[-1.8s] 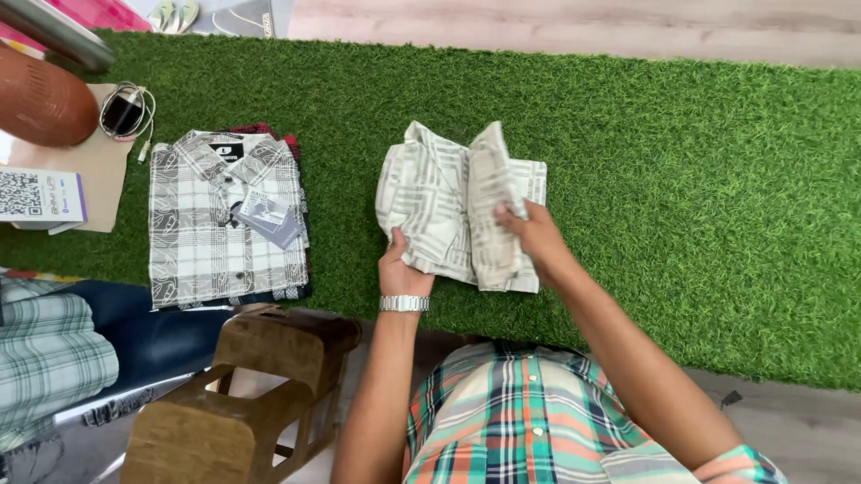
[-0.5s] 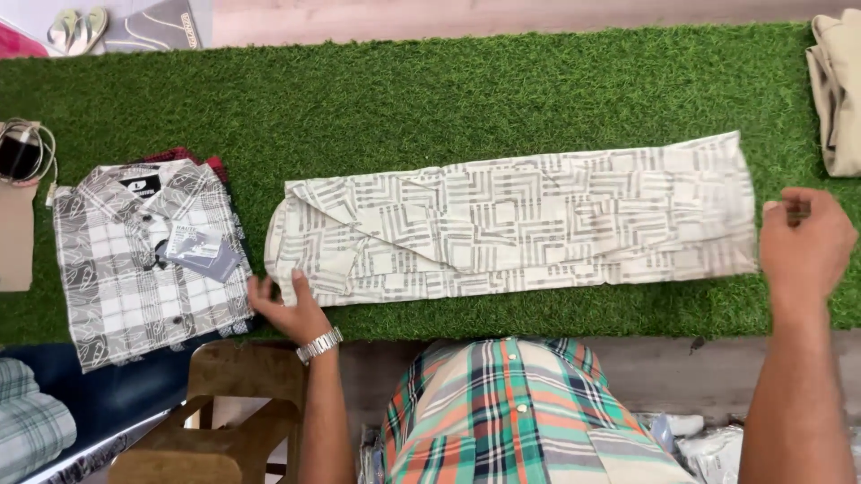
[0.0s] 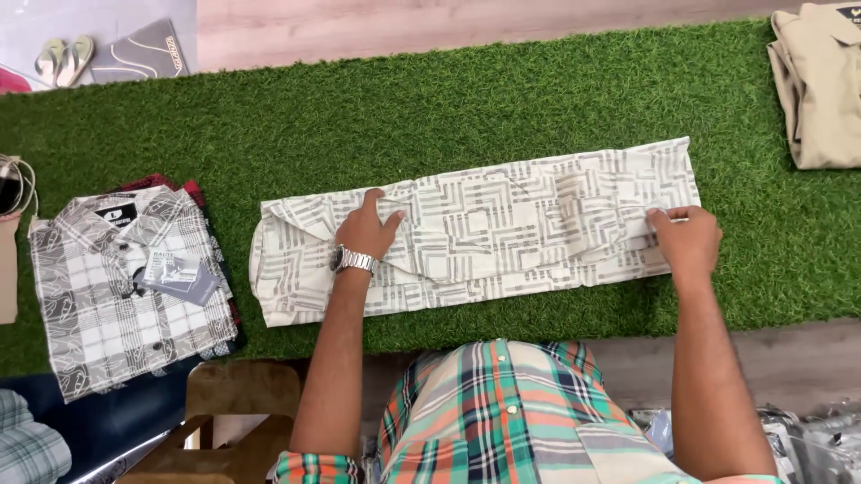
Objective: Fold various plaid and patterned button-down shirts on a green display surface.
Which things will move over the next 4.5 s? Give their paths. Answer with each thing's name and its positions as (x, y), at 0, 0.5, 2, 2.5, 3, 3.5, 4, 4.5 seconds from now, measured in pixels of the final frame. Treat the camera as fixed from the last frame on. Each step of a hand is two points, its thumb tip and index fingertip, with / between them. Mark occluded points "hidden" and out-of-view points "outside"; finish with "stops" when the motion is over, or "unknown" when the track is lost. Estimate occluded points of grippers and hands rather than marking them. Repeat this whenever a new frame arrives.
white shirt with grey geometric pattern: (478, 231) (473, 219) (470, 158) (470, 157) (479, 158) (473, 151) (474, 192) (479, 198)
left hand: (399, 215)/(376, 195) (330, 89)/(314, 82) (404, 250)/(380, 179) (407, 245)/(379, 182) (402, 239)/(389, 186) (366, 245)/(382, 216) (302, 390)/(333, 355) (323, 389)/(358, 357)
right hand: (653, 217)/(671, 221) (736, 83)/(734, 71) (606, 136)/(610, 143) (483, 53)/(489, 60) (588, 139)/(588, 136) (651, 184)/(652, 189) (717, 272)/(700, 266) (665, 282)/(681, 266)

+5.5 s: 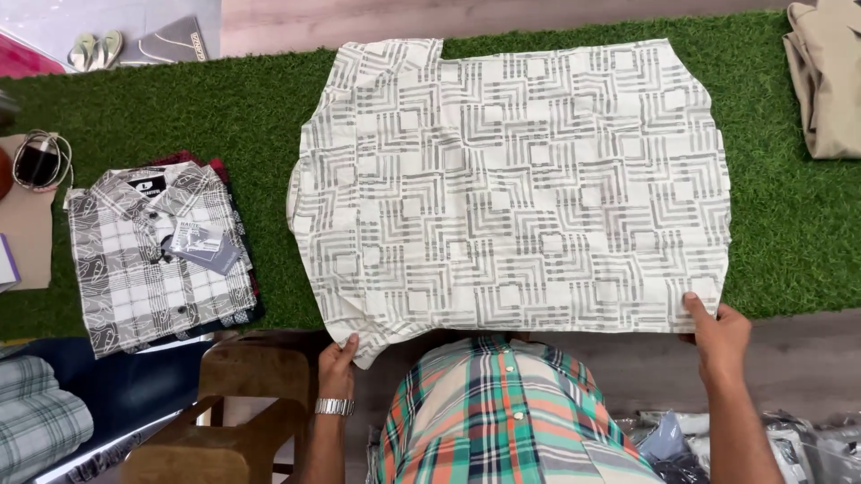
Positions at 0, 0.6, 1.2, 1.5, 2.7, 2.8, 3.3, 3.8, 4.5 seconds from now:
white shirt with grey geometric pattern: (509, 191) (522, 206) (510, 175) (516, 175) (527, 174) (525, 174) (513, 175) (519, 174) (511, 166)
left hand: (352, 336)/(360, 335) (340, 322)/(348, 321) (377, 279)/(370, 275) (364, 199)/(369, 188) (368, 234)/(376, 222) (361, 237)/(369, 224) (351, 252)/(344, 245) (359, 254)/(329, 251) (406, 244)/(397, 226)
right hand: (690, 297)/(687, 303) (755, 293)/(743, 294) (556, 290)/(547, 303) (445, 303)/(452, 295) (638, 174)/(646, 184) (645, 172)/(650, 178) (653, 176)/(659, 179) (651, 185)/(656, 181) (466, 230)/(467, 192)

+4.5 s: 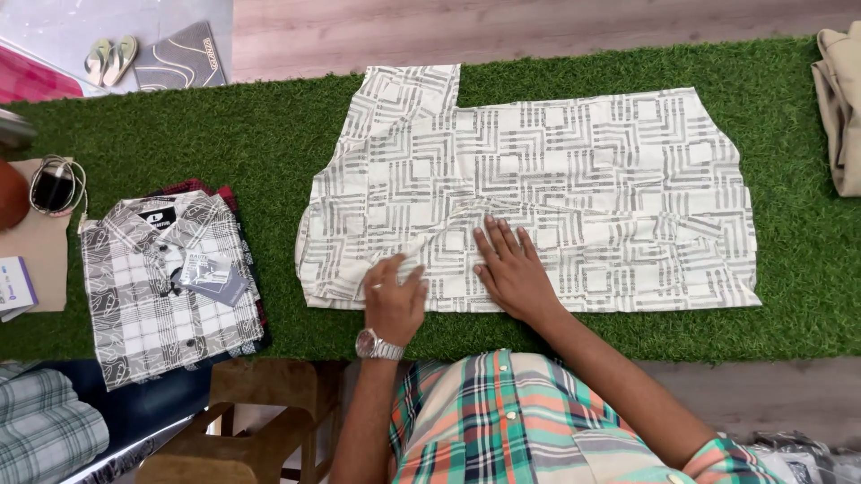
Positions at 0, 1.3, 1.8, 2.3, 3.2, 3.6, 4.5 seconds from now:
white shirt with grey geometric pattern: (525, 202) (531, 204) (534, 195) (523, 224) (527, 237) (526, 242) (537, 242)
left hand: (417, 280)/(408, 262) (444, 249)/(447, 213) (408, 102)/(372, 78) (377, 206)/(370, 190) (418, 232)/(400, 235) (425, 223)/(410, 221) (435, 232)/(438, 229)
right hand: (479, 267)/(480, 229) (628, 224)/(657, 185) (631, 118)/(644, 87) (677, 205)/(676, 202) (489, 235)/(501, 193) (673, 200)/(707, 185) (709, 178)/(704, 163)

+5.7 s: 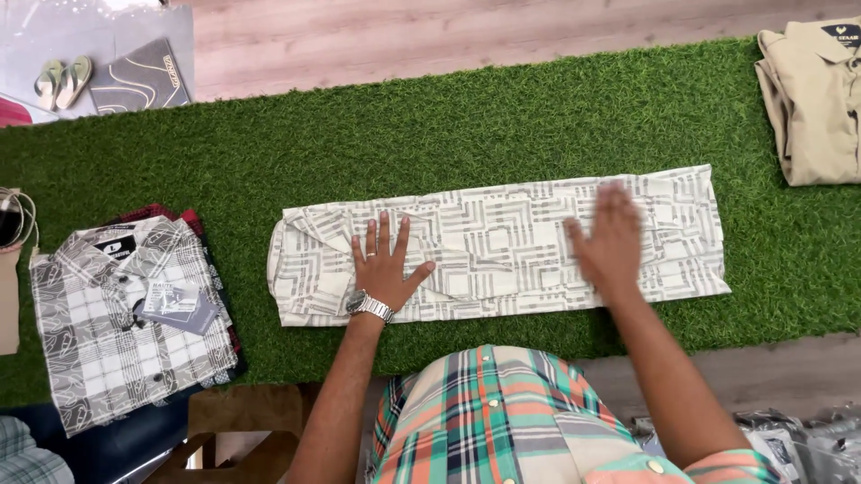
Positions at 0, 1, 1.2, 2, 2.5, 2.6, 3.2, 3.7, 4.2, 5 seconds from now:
white shirt with grey geometric pattern: (498, 250) (434, 261) (430, 258) (434, 255) (504, 244) (449, 246) (429, 246) (455, 244) (612, 214) (576, 225)
left hand: (433, 266)/(403, 219) (473, 232)/(492, 229) (482, 254)/(477, 243) (480, 251)/(472, 225) (498, 251)/(504, 240) (442, 237)/(460, 218) (379, 276)/(336, 257) (429, 269)/(426, 265) (522, 254)/(522, 229) (512, 262)/(503, 266)
right hand: (563, 220)/(600, 186) (498, 259)/(511, 228) (523, 239)/(535, 214) (572, 248)/(591, 235) (619, 241)/(636, 234) (512, 259)/(527, 235) (448, 247)/(461, 206) (445, 312)/(448, 258) (650, 227)/(645, 207) (626, 261)/(614, 280)

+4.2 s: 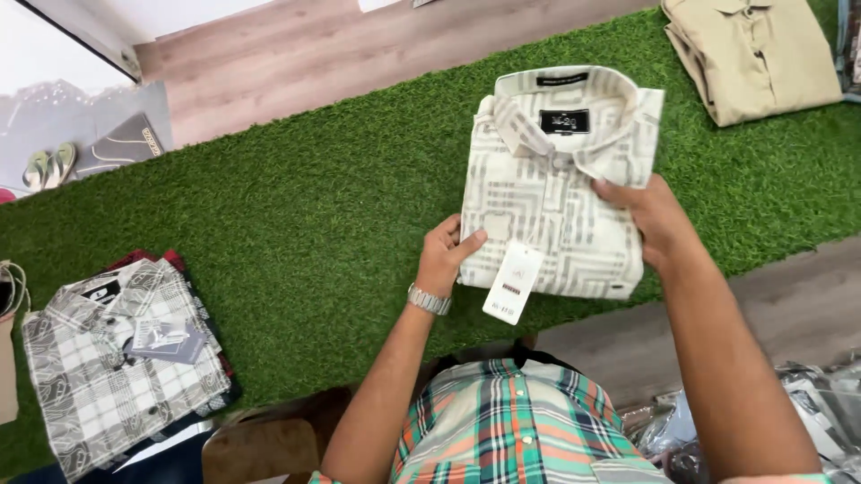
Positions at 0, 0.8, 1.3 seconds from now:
white shirt with grey geometric pattern: (560, 188) (541, 208) (551, 225)
left hand: (484, 241)/(483, 219) (486, 254)/(480, 260) (490, 259)/(485, 262)
right hand: (595, 193)/(590, 175) (594, 233)/(588, 253) (608, 240)/(613, 235)

